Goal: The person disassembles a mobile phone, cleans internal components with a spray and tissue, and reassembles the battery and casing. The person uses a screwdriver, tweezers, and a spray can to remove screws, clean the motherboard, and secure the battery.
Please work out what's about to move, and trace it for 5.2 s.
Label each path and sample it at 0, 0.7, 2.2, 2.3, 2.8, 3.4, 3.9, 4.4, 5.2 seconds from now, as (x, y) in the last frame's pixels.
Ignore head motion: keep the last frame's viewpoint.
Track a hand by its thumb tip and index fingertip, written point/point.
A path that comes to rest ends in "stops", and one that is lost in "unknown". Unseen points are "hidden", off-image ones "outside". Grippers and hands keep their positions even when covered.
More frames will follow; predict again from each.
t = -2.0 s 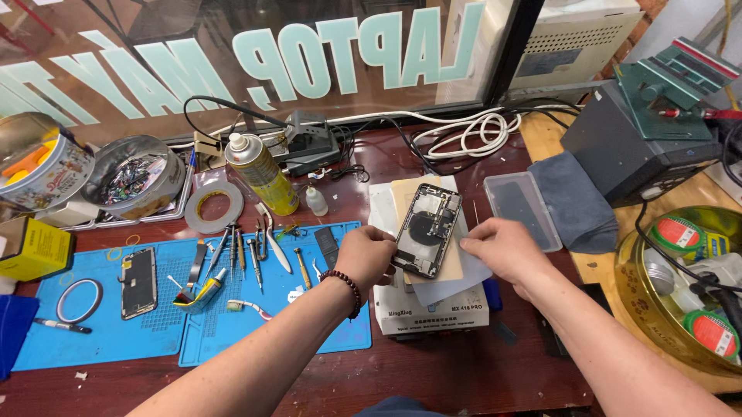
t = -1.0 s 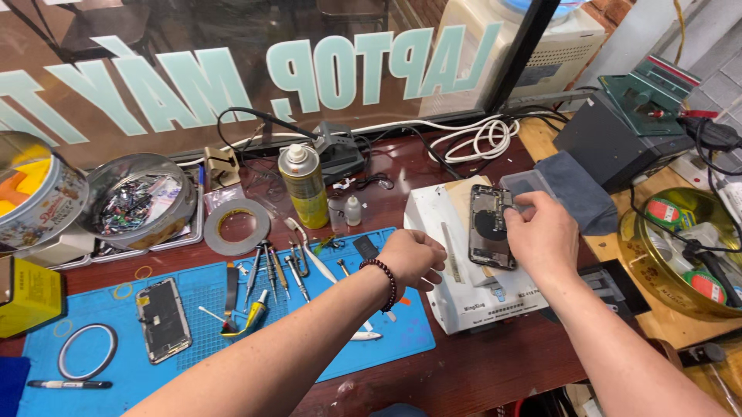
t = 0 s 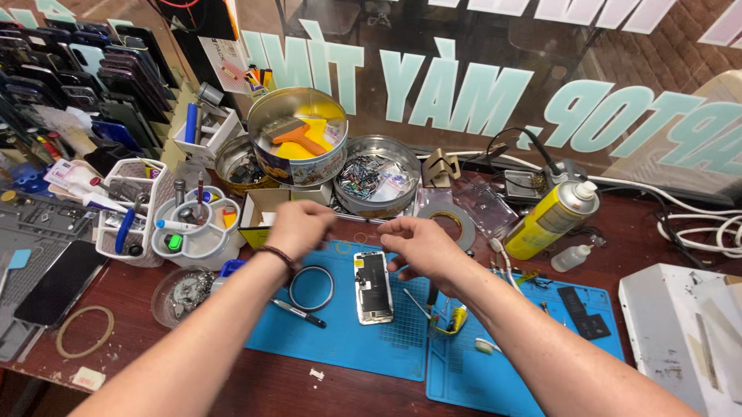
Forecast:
small white tissue: hidden hidden (670, 189) (652, 186) (650, 190) outside outside outside outside
left hand: (332, 218)/(334, 219) (287, 209)/(293, 211) (583, 274)/(581, 266) (589, 275)/(586, 269) (611, 272)/(603, 272) outside outside outside outside
right hand: (384, 240)/(379, 235) (386, 236)/(383, 237) (672, 184)/(677, 175) (651, 185)/(655, 175) (651, 190)/(654, 182) outside outside outside outside

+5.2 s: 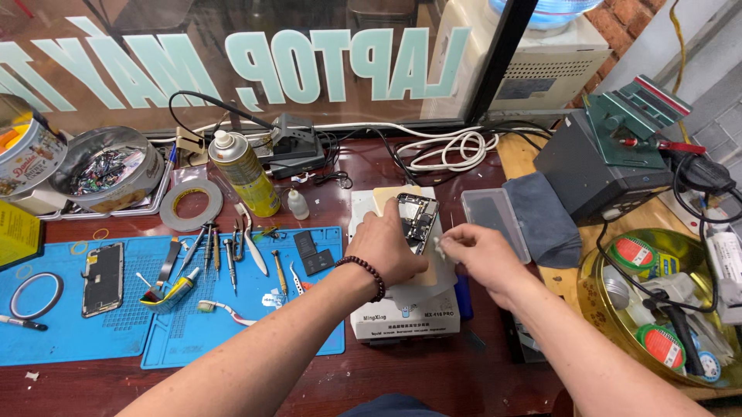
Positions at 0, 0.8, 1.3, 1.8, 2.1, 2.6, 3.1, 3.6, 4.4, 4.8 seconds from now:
small white tissue: (441, 246) (468, 255) (462, 206) (373, 203) (393, 206) (401, 206) (408, 206) (477, 210) (452, 229) (450, 228)
left hand: (419, 267)/(389, 212) (393, 251)/(398, 193) (362, 229)/(357, 223) (367, 211)/(367, 220) (369, 210)/(368, 216) (377, 216)/(371, 217) stops
right hand: (444, 239)/(441, 243) (470, 240)/(464, 242) (462, 197)/(459, 193) (375, 201)/(371, 194) (393, 205)/(391, 200) (399, 206)/(396, 201) (405, 208)/(403, 204) (461, 207)/(459, 204) (450, 218)/(451, 223) (452, 216)/(453, 220)

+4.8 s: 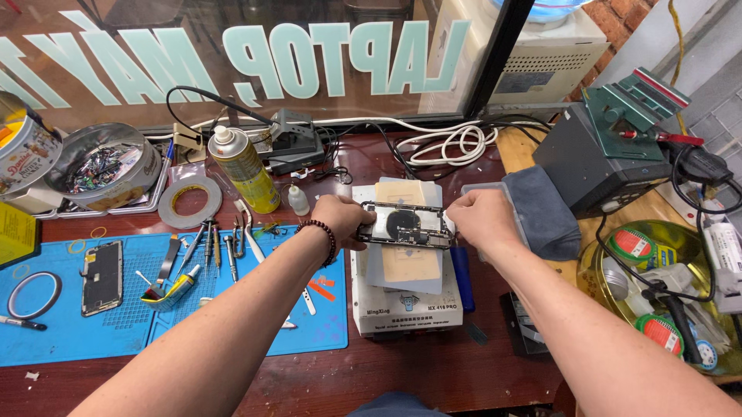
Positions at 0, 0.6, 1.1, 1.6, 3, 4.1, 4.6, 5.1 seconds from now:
opened phone chassis with black charging coil: (405, 226) (404, 225) (404, 225) (402, 193) (410, 226) stops
small white tissue: (450, 224) (452, 236) (457, 272) (447, 282) (431, 207) (435, 237) (437, 252) (435, 246)
left hand: (375, 215)/(368, 215) (375, 214)/(366, 214) (374, 216)/(372, 213) (361, 191)/(361, 193) (382, 207)/(390, 178) (380, 211)/(390, 185) stops
right hand: (451, 212)/(453, 216) (450, 228)/(452, 232) (454, 259)/(453, 259) (443, 265)/(440, 271) (425, 191)/(435, 199) (431, 221)/(437, 225) (433, 235)/(436, 239) (433, 228)/(438, 229)

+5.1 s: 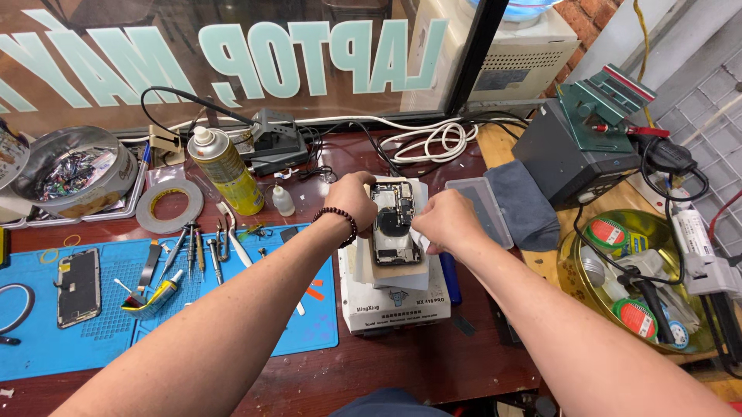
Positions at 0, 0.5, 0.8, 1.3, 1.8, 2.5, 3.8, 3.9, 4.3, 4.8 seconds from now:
small white tissue: (420, 241) (420, 252) (419, 250) (419, 247) (421, 266) (449, 268) (462, 257) (456, 239) (419, 215) (454, 210)
left hand: (367, 210)/(375, 183) (366, 210)/(375, 183) (365, 209)/(374, 183) (367, 208)/(373, 181) (365, 207)/(372, 180) (373, 222)/(424, 203) (387, 246)/(378, 204) (393, 254)/(382, 209) (391, 259)/(385, 212) (398, 245)/(386, 210)
right hand: (417, 223)/(422, 224) (421, 236)/(425, 237) (421, 238)/(424, 239) (419, 233)/(424, 236) (418, 243)/(424, 244) (446, 255)/(446, 258) (458, 248)/(455, 247) (459, 228)/(456, 226) (417, 203)/(420, 200) (451, 206)/(452, 200)

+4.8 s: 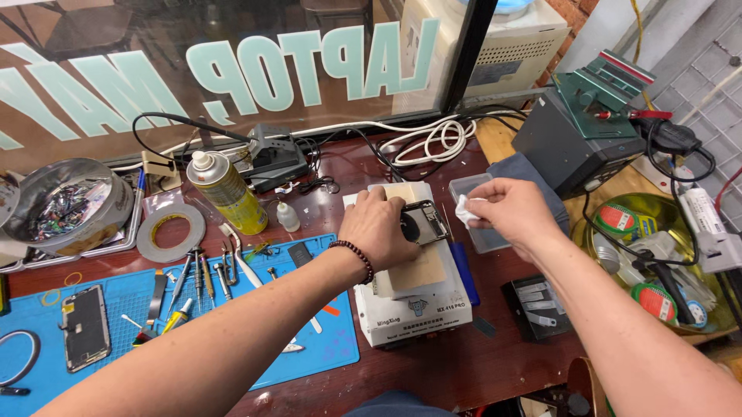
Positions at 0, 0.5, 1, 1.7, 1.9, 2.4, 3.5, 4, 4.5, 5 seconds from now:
small white tissue: (466, 210) (416, 216) (421, 221) (376, 243) (376, 240) (436, 208) (442, 223) (426, 204) (384, 217) (404, 195)
left hand: (414, 251)/(397, 216) (397, 264)/(369, 216) (399, 264)/(362, 213) (394, 265)/(364, 215) stops
right hand: (464, 205)/(463, 199) (417, 218)/(418, 214) (426, 221)/(426, 220) (379, 245)/(379, 244) (383, 246)/(383, 245) (442, 207)/(442, 201) (444, 225)/(444, 220) (429, 204)/(432, 200) (390, 214)/(391, 212) (406, 192)/(407, 189)

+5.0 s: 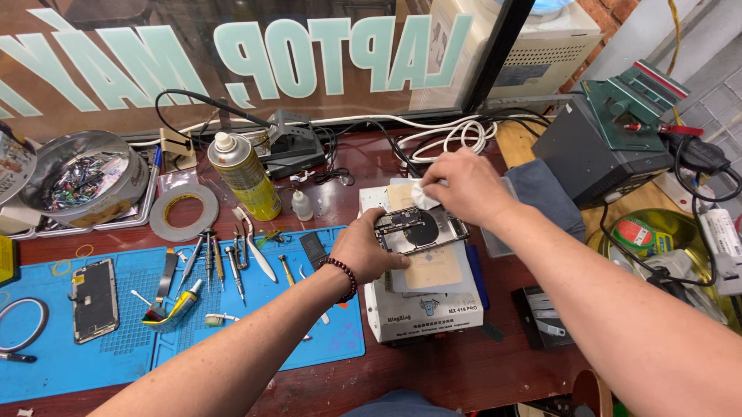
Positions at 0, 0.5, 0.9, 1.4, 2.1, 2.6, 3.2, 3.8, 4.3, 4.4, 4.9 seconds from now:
small white tissue: (423, 196) (469, 201) (478, 229) (463, 215) (466, 214) (472, 221) (459, 204) (455, 199) (453, 192) (452, 190) (450, 183)
left hand: (408, 267)/(381, 213) (407, 260)/(375, 212) (381, 236)/(387, 241) (377, 242)/(384, 247) (394, 177)/(400, 180) (396, 186)/(389, 175) (439, 244)/(426, 208) (431, 232)/(421, 199) (403, 187)/(396, 178) (411, 191)/(403, 185) (418, 197)/(406, 189)
right hand: (426, 192)/(428, 189) (474, 187)/(465, 190) (480, 203)/(470, 220) (451, 196)/(446, 202) (467, 192)/(461, 205) (448, 219)/(451, 216) (437, 214)/(442, 212) (433, 208)/(441, 211) (426, 192)/(440, 197) (428, 193)/(443, 198) (431, 198)/(445, 201)

